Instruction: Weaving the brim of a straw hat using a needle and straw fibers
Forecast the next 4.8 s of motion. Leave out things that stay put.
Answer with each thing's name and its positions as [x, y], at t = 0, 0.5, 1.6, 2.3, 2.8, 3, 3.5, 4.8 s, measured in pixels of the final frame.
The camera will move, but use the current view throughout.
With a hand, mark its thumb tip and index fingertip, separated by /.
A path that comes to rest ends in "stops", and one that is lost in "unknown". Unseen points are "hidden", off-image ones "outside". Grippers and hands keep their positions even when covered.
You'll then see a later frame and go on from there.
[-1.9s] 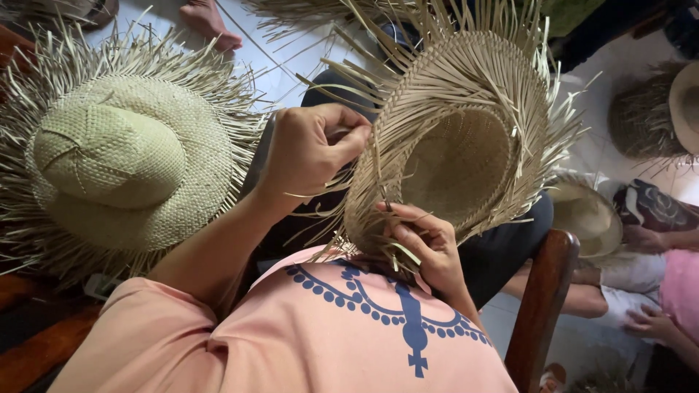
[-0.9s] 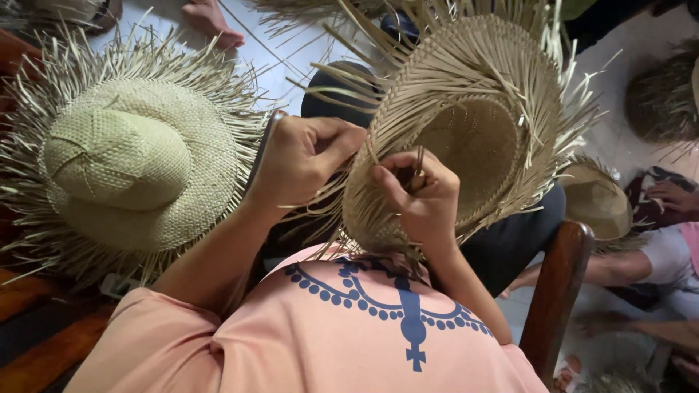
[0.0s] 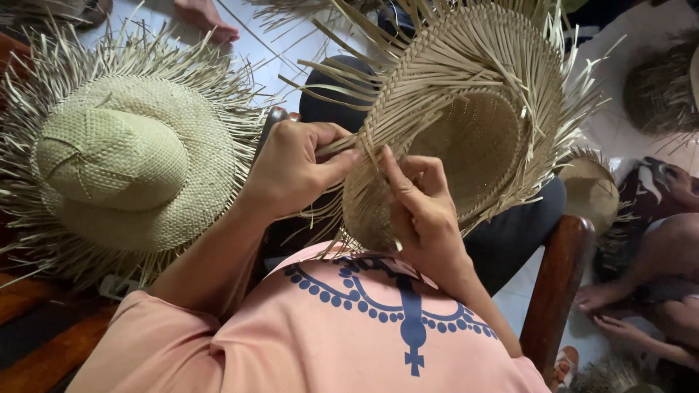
left hand: [357, 156]/[360, 157] [360, 154]/[361, 158] [362, 156]/[370, 161] [367, 157]/[375, 159] [366, 154]/[371, 159] [370, 152]/[375, 155] [369, 145]/[370, 151] [376, 133]/[375, 142]
right hand: [396, 189]/[384, 151] [392, 177]/[377, 162] [395, 171]/[380, 158] [404, 180]/[386, 165] [399, 174]/[384, 157] [391, 172]/[385, 154] [384, 164]/[385, 138] [392, 196]/[392, 174]

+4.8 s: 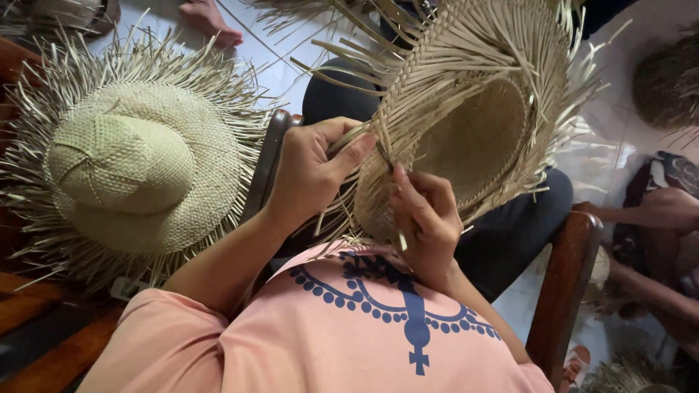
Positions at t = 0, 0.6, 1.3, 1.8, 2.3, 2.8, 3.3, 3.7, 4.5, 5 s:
left hand: [377, 132]/[376, 141] [373, 142]/[380, 146] [371, 142]/[377, 146] [373, 138]/[380, 142] [363, 138]/[376, 146] [366, 151]/[378, 151] [338, 116]/[358, 131] [359, 147]/[372, 151] [358, 132]/[356, 135] [361, 136]/[364, 141]
right hand: [395, 195]/[394, 172] [401, 191]/[398, 169] [402, 194]/[401, 173] [400, 192]/[400, 165] [395, 193]/[396, 171] [395, 186]/[399, 164] [397, 185]/[400, 162] [396, 185]/[402, 159] [390, 181]/[394, 162] [393, 182]/[396, 163]

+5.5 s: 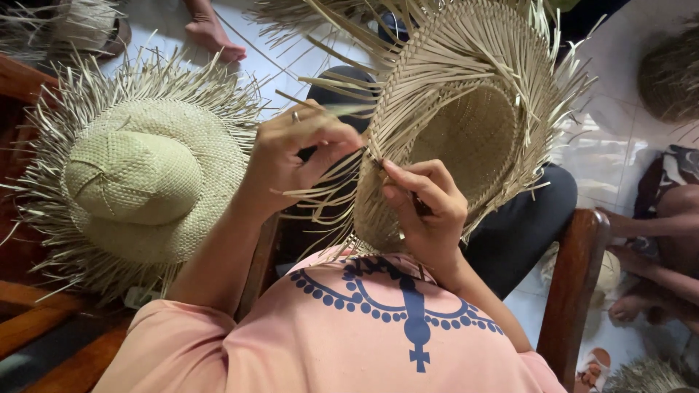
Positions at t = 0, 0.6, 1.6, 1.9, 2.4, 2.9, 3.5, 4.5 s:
wooden-handled needle: [382, 166] [380, 164] [384, 174] [390, 190] [395, 202] [405, 182] [412, 174] [394, 188]
left hand: [359, 143]/[363, 142] [352, 132]/[362, 133] [371, 154]/[371, 157] [364, 149]/[366, 147] [363, 150]/[372, 152] [370, 154]/[375, 147] [362, 156]/[373, 157] [364, 163]/[370, 160]
right hand: [384, 185]/[387, 165] [384, 182]/[385, 165] [400, 203]/[388, 168] [411, 230]/[400, 193] [417, 238]/[403, 203] [410, 224]/[406, 181] [382, 174]/[391, 178] [401, 210]/[393, 190]

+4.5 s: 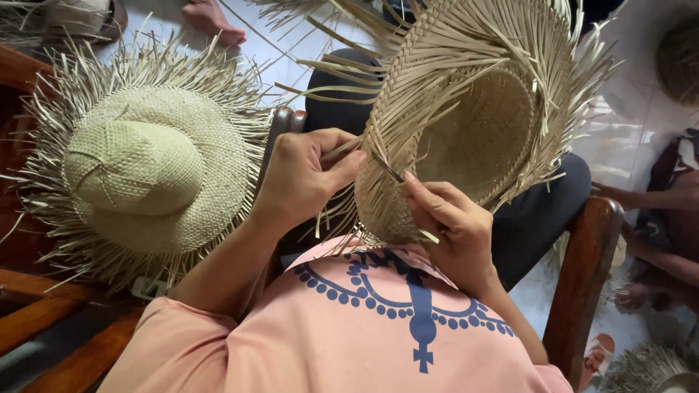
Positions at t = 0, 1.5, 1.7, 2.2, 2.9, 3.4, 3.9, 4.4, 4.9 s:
wooden-handled needle: [400, 179] [394, 177] [394, 173] [390, 172] [389, 166] [385, 169] stops
left hand: [368, 153]/[375, 150] [360, 152]/[373, 157] [361, 152]/[372, 159] [354, 152]/[368, 158] [356, 158]/[368, 159] [361, 166]/[372, 170] [344, 139]/[363, 148] [348, 143]/[347, 140] [348, 134]/[351, 134]
right hand: [408, 203]/[399, 182] [398, 199]/[395, 175] [405, 194]/[398, 176] [398, 192]/[394, 169] [396, 180]/[393, 164] [386, 181]/[390, 166] [381, 180]/[388, 161] [388, 176]/[392, 160] [387, 178]/[392, 163]

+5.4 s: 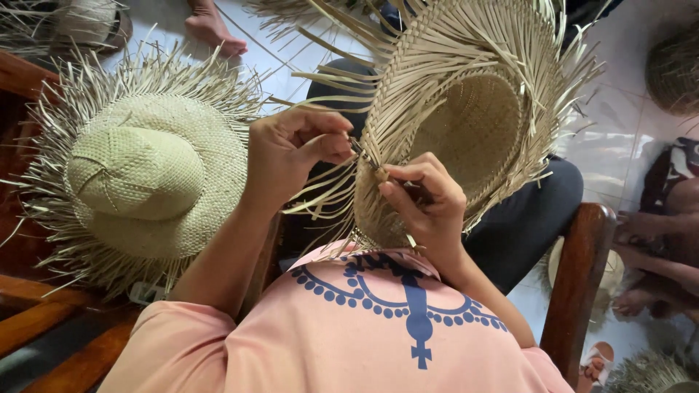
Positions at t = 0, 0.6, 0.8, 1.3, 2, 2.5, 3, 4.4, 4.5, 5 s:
wooden-handled needle: [378, 170] [378, 172] [377, 172] [378, 168] [384, 175] [389, 177] [389, 180] [401, 200] [404, 201] [402, 193]
left hand: [346, 139]/[344, 128] [346, 147]/[356, 152] [350, 135]/[355, 139] [348, 132]/[344, 135] [364, 150]/[369, 158] [368, 145]/[368, 154] [367, 155]/[371, 158] [365, 149]/[372, 152] [363, 147]/[368, 153] [367, 154]/[371, 151]
right hand: [383, 182]/[389, 166] [378, 182]/[390, 167] [378, 184]/[389, 170] [380, 184]/[390, 165] [399, 193]/[386, 169] [396, 198]/[391, 171] [395, 196]/[392, 171] [408, 216]/[405, 196] [416, 218]/[404, 199] [408, 216]/[398, 192]

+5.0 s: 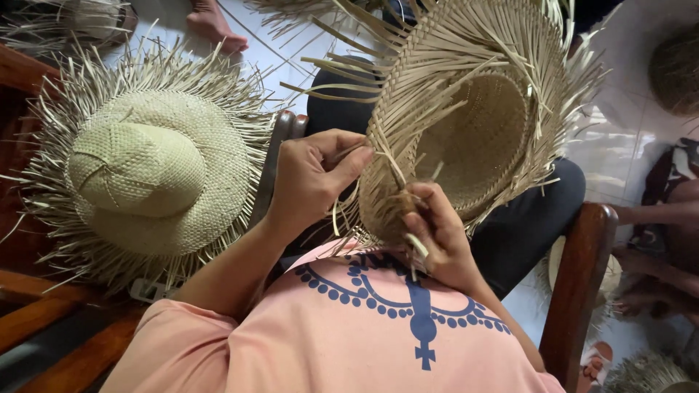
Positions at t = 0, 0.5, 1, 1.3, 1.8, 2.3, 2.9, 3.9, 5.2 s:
wooden-handled needle: [404, 192] [461, 184] [422, 173] [424, 167] [422, 167] [421, 172] [434, 169] [406, 184] [401, 181]
left hand: [369, 152]/[374, 149] [358, 152]/[370, 154] [364, 171]/[376, 167] [357, 173]/[370, 174] [358, 154]/[356, 141] [339, 174]/[341, 174] [368, 165]/[372, 163] [367, 166]/[379, 167] [368, 171]/[377, 168]
right hand: [410, 215]/[400, 191] [440, 186]/[433, 176] [384, 177]/[396, 178] [388, 170]/[398, 173] [387, 170]/[394, 174] [384, 170]/[392, 176] [387, 166]/[394, 168] [418, 203]/[404, 185] [408, 199]/[402, 183]

